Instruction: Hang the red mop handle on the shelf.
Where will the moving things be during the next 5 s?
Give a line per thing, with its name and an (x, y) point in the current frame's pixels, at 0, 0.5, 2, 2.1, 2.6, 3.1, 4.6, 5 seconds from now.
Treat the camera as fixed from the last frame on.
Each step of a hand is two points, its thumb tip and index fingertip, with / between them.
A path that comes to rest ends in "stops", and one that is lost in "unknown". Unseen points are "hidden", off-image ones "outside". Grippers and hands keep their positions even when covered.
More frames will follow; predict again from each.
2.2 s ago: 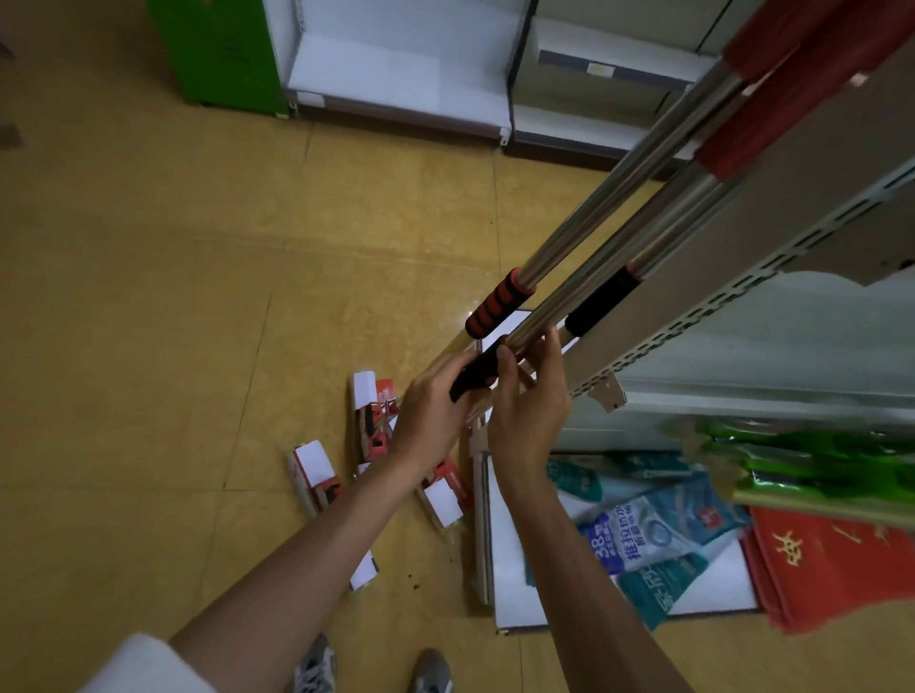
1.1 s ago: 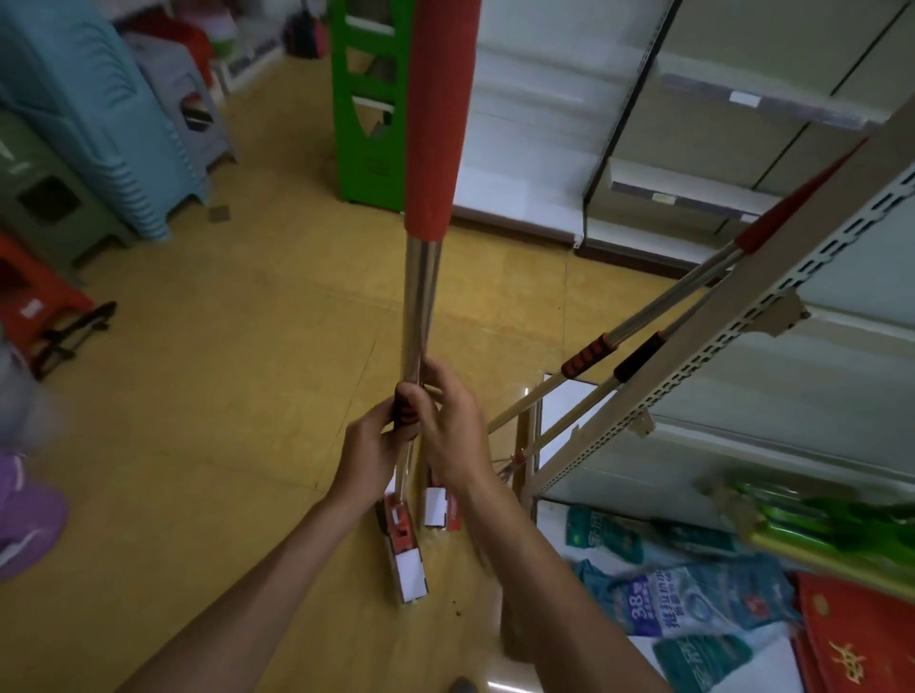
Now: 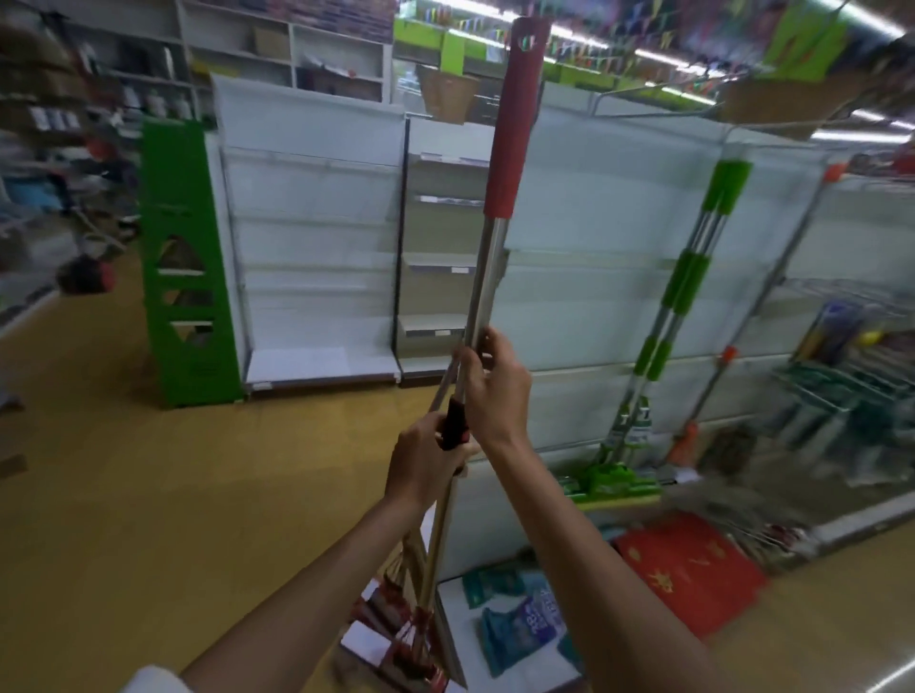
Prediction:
red-handled mop with black grip: (455, 426) (575, 429) (614, 387) (613, 387) (631, 390) (654, 389) (625, 378) (611, 370)
left hand: (473, 444)/(464, 439) (600, 432)/(598, 429) (639, 385)/(641, 388) (636, 386)/(636, 389) (646, 309)/(626, 267) (717, 207)/(691, 186) (668, 203)/(653, 188) (651, 203)/(638, 191)
right hand: (466, 349)/(471, 332) (613, 338)/(623, 315) (648, 307)/(642, 308) (648, 307)/(641, 305) (648, 311)/(648, 319) (648, 316)/(647, 319) (617, 309)/(619, 312) (603, 304)/(604, 308)

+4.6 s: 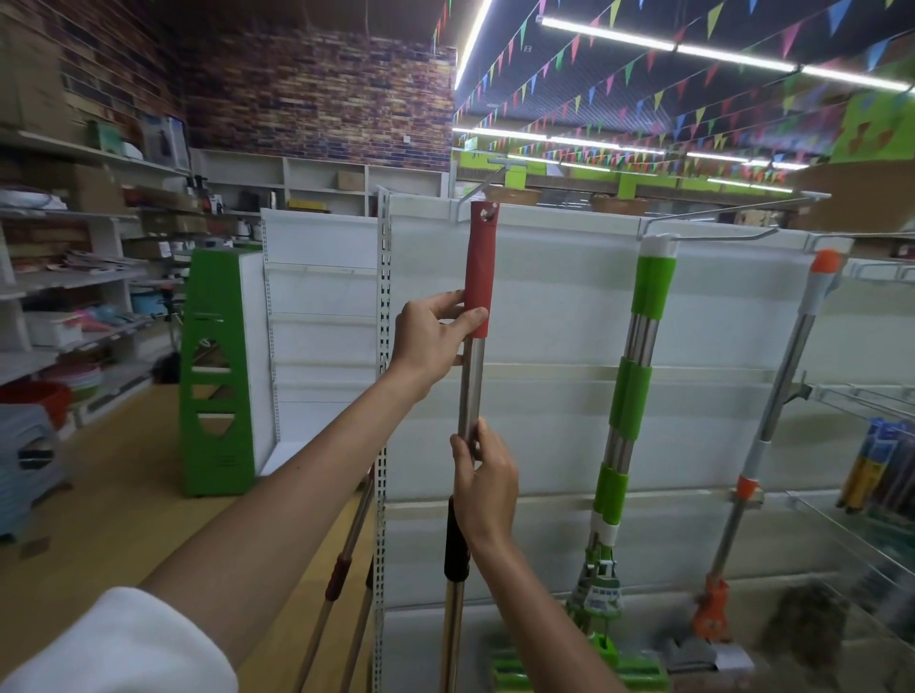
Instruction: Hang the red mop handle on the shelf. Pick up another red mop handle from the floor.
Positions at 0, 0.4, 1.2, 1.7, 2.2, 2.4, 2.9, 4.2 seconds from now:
red-handled mop with black grip: (456, 537) (454, 528) (442, 498) (436, 479) (433, 471) (434, 468) (387, 598) (387, 598)
left hand: (481, 312)/(474, 295) (479, 311)/(474, 297) (468, 303)/(463, 292) (462, 297)/(459, 289) (458, 296)/(454, 288) (459, 304)/(450, 295) (400, 335)/(379, 324) (226, 592)/(221, 556)
right hand: (455, 439)/(455, 444) (455, 429)/(455, 435) (450, 405)/(450, 410) (444, 390)/(444, 397) (441, 384)/(444, 388) (442, 386)/(448, 379) (418, 400)/(446, 379) (275, 582)/(314, 560)

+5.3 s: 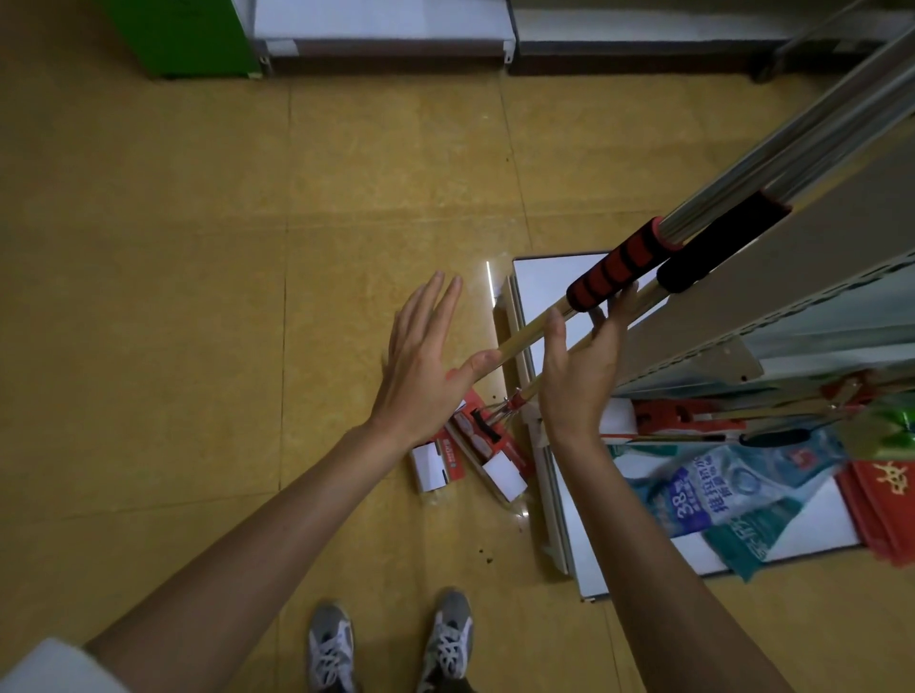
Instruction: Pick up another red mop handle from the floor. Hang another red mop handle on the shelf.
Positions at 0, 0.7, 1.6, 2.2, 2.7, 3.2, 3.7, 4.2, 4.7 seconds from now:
red-handled mop with striped grip: (619, 266) (521, 271) (290, 226) hidden hidden hidden hidden hidden hidden
left hand: (495, 344)/(452, 275) (473, 342)/(449, 274) (343, 332)/(361, 270) unknown
right hand: (553, 306)/(621, 276) (503, 303)/(523, 270) (283, 288)/(277, 202) unknown

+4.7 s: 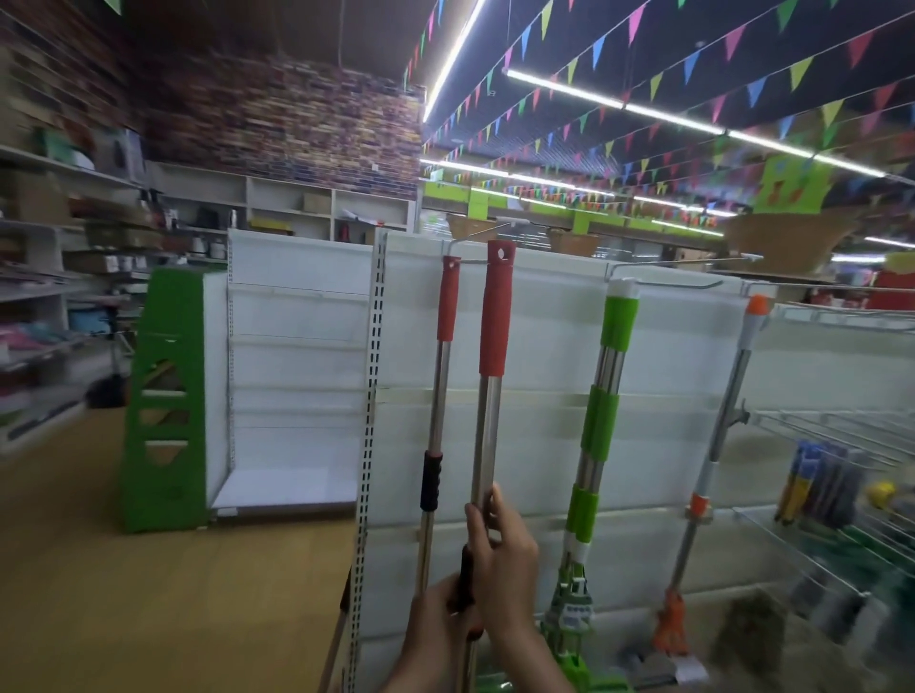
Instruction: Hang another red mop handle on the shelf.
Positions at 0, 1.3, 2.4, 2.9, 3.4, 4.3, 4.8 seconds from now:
red-handled mop with striped grip: (469, 586) (441, 556) (443, 560) (440, 547) (436, 519) (432, 500) (437, 500)
left hand: (478, 605)/(488, 605) (452, 567)/(455, 552) (452, 570)/(453, 572) (451, 556)/(450, 558) (442, 525)/(443, 532) (437, 508)/(433, 487) (443, 507)/(442, 494)
right hand: (466, 514)/(485, 485) (445, 486)/(446, 474) (450, 486)/(453, 483) (449, 477)/(453, 473) (442, 456)/(446, 456) (435, 441)/(445, 428) (440, 441)/(453, 426)

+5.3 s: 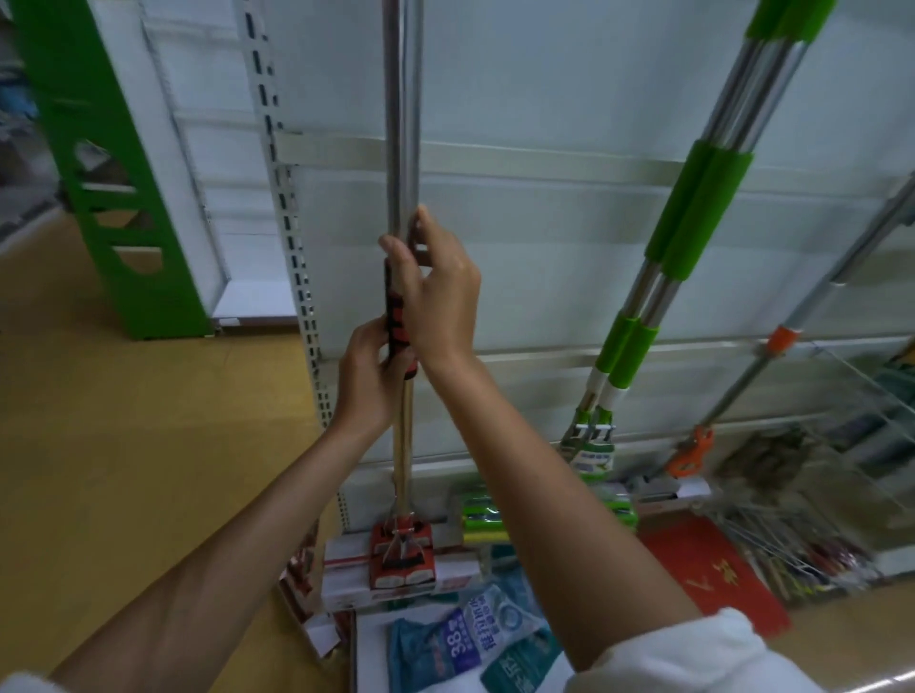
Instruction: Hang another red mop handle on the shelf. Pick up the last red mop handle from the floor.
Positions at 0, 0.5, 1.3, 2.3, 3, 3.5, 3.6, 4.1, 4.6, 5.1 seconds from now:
red-handled mop with black and red grip: (305, 572) (305, 572) (305, 572) (305, 572) (316, 402) (242, 405) (228, 406) (85, 414) outside outside
left hand: (407, 346)/(410, 329) (403, 338)/(406, 326) (193, 413)/(195, 362) (232, 432)/(235, 402) (257, 402)/(264, 381) (267, 410)/(270, 398) (258, 411)/(262, 398) (183, 414)/(187, 393) (8, 427)/(25, 393) outside
right hand: (394, 239)/(422, 213) (386, 234)/(407, 211) (232, 379)/(284, 338) (254, 436)/(288, 419) (318, 404)/(342, 400) (266, 421)/(274, 400) (256, 423)/(263, 400) (174, 424)/(169, 393) outside/(4, 392) outside

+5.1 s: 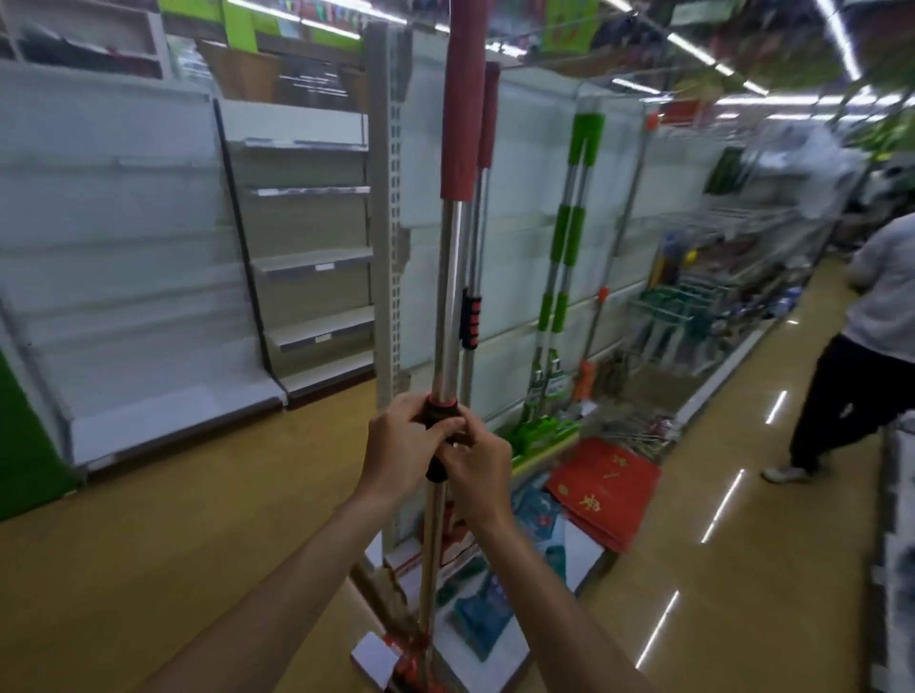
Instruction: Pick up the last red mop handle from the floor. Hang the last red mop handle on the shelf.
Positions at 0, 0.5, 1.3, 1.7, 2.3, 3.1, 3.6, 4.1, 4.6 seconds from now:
red-handled mop with black and red grip: (439, 440) (585, 413) (625, 381) (600, 369) (598, 356) (600, 354) (595, 355) (618, 354) (623, 355)
left hand: (458, 419)/(453, 400) (602, 389)/(601, 369) (627, 360)/(640, 340) (598, 349)/(599, 330) (605, 318)/(594, 314) (607, 310)/(595, 308) (606, 312)/(580, 310) (622, 298)/(614, 297) (629, 298)/(617, 292)
right hand: (434, 432)/(433, 400) (580, 410)/(583, 376) (603, 378)/(616, 345) (581, 369)/(598, 332) (571, 356)/(578, 323) (572, 351)/(576, 321) (568, 355)/(577, 343) (592, 351)/(589, 334) (599, 353)/(594, 327)

